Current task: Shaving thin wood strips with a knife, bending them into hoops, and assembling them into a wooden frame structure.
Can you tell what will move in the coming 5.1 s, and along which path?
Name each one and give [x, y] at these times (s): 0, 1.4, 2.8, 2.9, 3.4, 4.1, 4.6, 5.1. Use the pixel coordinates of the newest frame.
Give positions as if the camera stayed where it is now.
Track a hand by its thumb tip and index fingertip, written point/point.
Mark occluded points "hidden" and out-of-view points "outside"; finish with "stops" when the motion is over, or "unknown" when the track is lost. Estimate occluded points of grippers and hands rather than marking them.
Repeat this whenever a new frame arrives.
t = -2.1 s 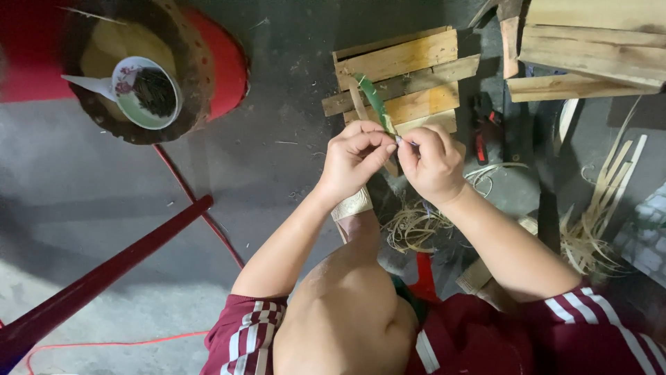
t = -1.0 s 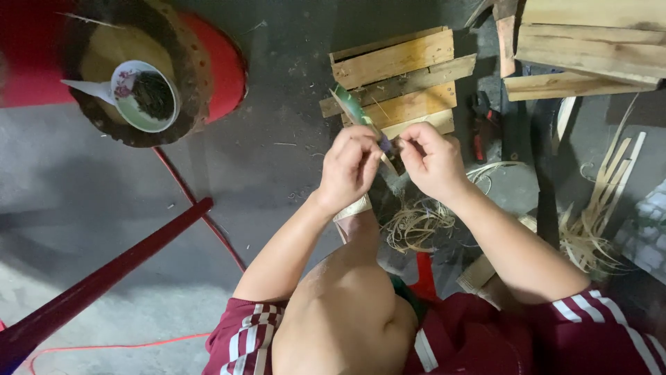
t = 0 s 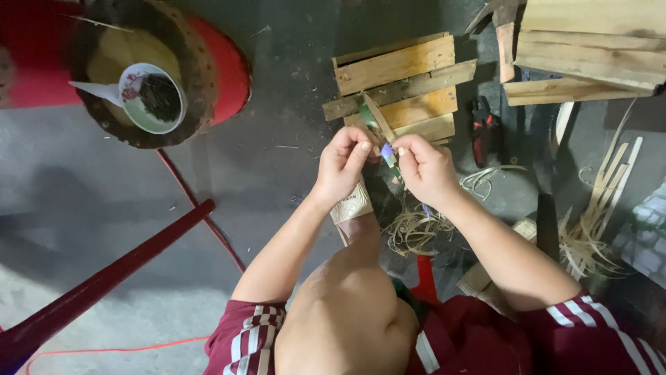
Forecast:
green bamboo hoop with purple tie: [383, 138] [410, 134] [408, 156] [407, 154] [404, 155] [406, 149] [401, 163] [380, 144]
left hand: [366, 141]/[368, 143] [408, 187]/[403, 152] [398, 172]/[396, 172] [399, 172]/[398, 167] [402, 180]/[402, 167] [387, 173]/[393, 180] [375, 160]/[378, 168] [383, 158]/[383, 153]
right hand: [405, 149]/[395, 149] [416, 185]/[410, 185] [405, 193]/[399, 200] [405, 193]/[399, 200] [403, 198]/[394, 200] [415, 190]/[409, 205] [410, 193]/[398, 201] [411, 174]/[402, 175]

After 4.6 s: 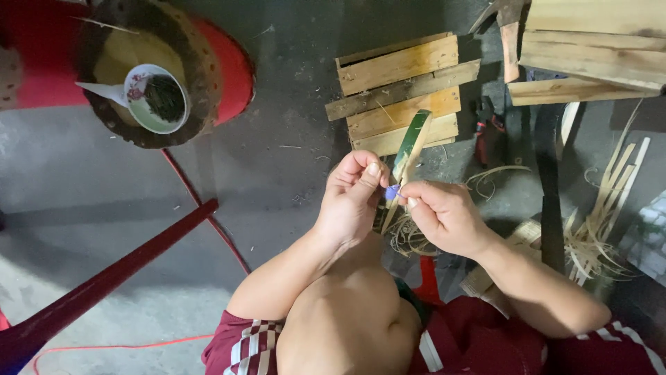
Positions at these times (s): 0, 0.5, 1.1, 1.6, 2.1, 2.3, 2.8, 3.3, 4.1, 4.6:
green bamboo hoop with purple tie: [404, 165] [383, 145] [394, 132] [392, 130] [392, 129] [393, 129] [392, 144] [392, 150] [391, 147] [388, 144]
left hand: [378, 161]/[381, 169] [386, 159]/[386, 154] [392, 146]/[391, 144] [389, 150]/[392, 145] [391, 151]/[387, 145] [392, 150]/[391, 147] [390, 146]/[391, 147] [393, 147]/[394, 150] [391, 150]/[389, 148] [388, 148]/[387, 149]
right hand: [412, 194]/[401, 202] [413, 175]/[404, 176] [405, 149]/[412, 159] [403, 141]/[405, 134] [402, 149]/[396, 138] [400, 146]/[395, 139] [399, 143]/[392, 147] [399, 144]/[396, 150] [403, 145]/[399, 149] [400, 140]/[397, 139]

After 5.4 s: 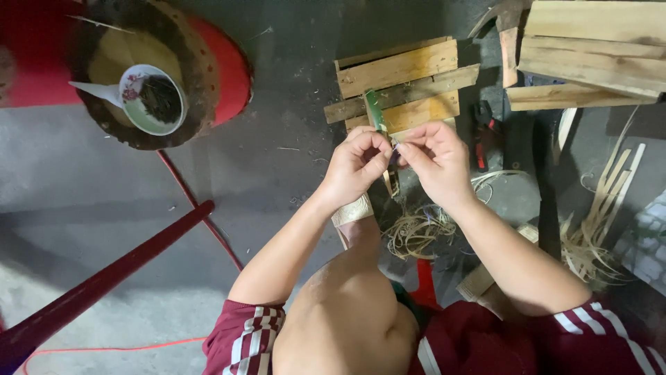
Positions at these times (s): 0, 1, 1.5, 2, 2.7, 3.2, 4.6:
green bamboo hoop with purple tie: [382, 141] [385, 151] [380, 142] [377, 145] [383, 134] [375, 125] [378, 133]
left hand: [389, 154]/[388, 153] [389, 150]/[387, 152] [389, 149]/[388, 150] [391, 152]/[394, 146] [383, 142]/[383, 146] [375, 136]/[378, 142] [364, 145]/[364, 141]
right hand: [399, 145]/[403, 138] [400, 149]/[393, 150] [402, 144]/[398, 150] [409, 141]/[406, 144] [402, 143]/[397, 144] [410, 139]/[405, 140] [426, 138]/[420, 141]

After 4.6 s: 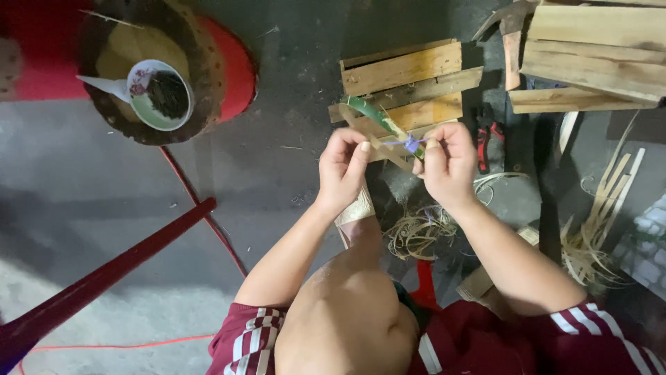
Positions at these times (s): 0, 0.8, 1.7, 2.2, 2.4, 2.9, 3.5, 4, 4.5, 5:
green bamboo hoop with purple tie: [383, 133] [407, 136] [413, 132] [418, 126] [420, 124] [414, 127] [413, 127] [417, 100] [435, 99] [441, 118]
left hand: [369, 145]/[370, 141] [318, 133]/[311, 105] [406, 149]/[397, 154] [420, 120]/[398, 135] [423, 117]/[400, 132] [420, 114]/[394, 130] [397, 109]/[380, 131] [363, 62]/[386, 75] [372, 95]/[381, 110] [415, 129]/[399, 151]
right hand: [430, 139]/[425, 142] [482, 123]/[458, 133] [429, 149]/[419, 127] [419, 125]/[437, 133] [422, 123]/[441, 131] [419, 121]/[438, 129] [432, 114]/[448, 126] [459, 59]/[466, 96] [477, 61]/[475, 51] [465, 75]/[466, 106]

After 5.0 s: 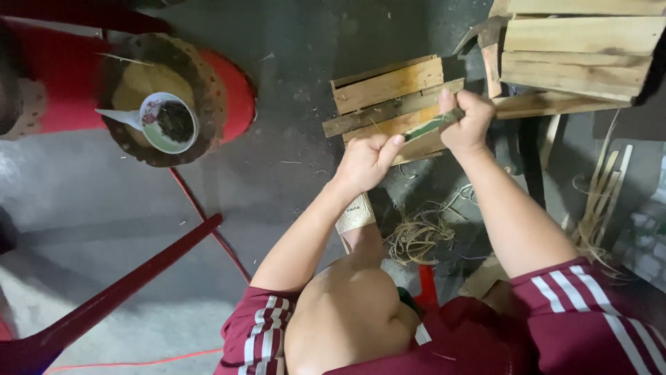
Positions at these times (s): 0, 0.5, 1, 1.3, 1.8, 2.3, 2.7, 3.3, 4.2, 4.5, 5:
green bamboo hoop with purple tie: [425, 129] [407, 146] [335, 120] [328, 127] [290, 151] [296, 180] [295, 165] [280, 174] [289, 170] [283, 176] [282, 180]
long curved black knife: [533, 179] [533, 179] [533, 179] [533, 179] [585, 190] [520, 183] [510, 171] [528, 180] stops
tangled bundle of shavings: [419, 237] [419, 237] [419, 237] [419, 237] [419, 237] [419, 237] [419, 237] [419, 237] [419, 237] [419, 237] [431, 226]
small bunch of thin curled strips: [460, 198] [460, 198] [460, 198] [460, 198] [460, 198] [460, 198] [460, 198] [460, 198] [467, 186] [469, 195] hidden
left hand: [400, 141]/[388, 162] [383, 158]/[367, 167] [270, 132]/[298, 159] [259, 144]/[288, 171] [221, 176]/[255, 200] [230, 208]/[258, 232] [239, 201]/[265, 224] [228, 216]/[257, 229] [237, 208]/[266, 225] [232, 213]/[261, 226] [232, 220]/[259, 231]
right hand: [444, 89]/[448, 117] [425, 115]/[441, 133] [472, 210]/[503, 177] [505, 236]/[539, 208] [624, 245]/[624, 214] [550, 235]/[552, 216] [534, 212]/[541, 192] [405, 200]/[398, 183] [482, 198]/[477, 194] [406, 225]/[409, 186] [422, 227]/[422, 220]

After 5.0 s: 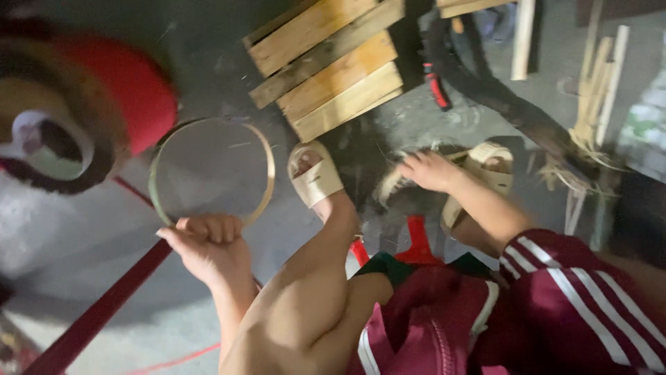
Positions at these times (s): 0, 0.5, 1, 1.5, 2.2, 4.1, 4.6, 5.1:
green bamboo hoop with purple tie: [212, 175] [218, 169] [227, 168] [203, 170] [209, 168] hidden [257, 228] [104, 72]
tangled bundle of shavings: [411, 175] [588, 147] stops
frame of pale wooden slats: outside outside outside outside outside hidden [317, 324] [277, 205]
left hand: [164, 234]/[201, 237] [166, 228]/[206, 241] [173, 221]/[215, 233] [150, 221]/[193, 227] [157, 211]/[200, 228] unknown
right hand: [402, 177]/[401, 170] [585, 139]/[578, 111] [505, 140]/[507, 132] [496, 122]/[500, 117] outside outside [354, 202]/[337, 126] outside

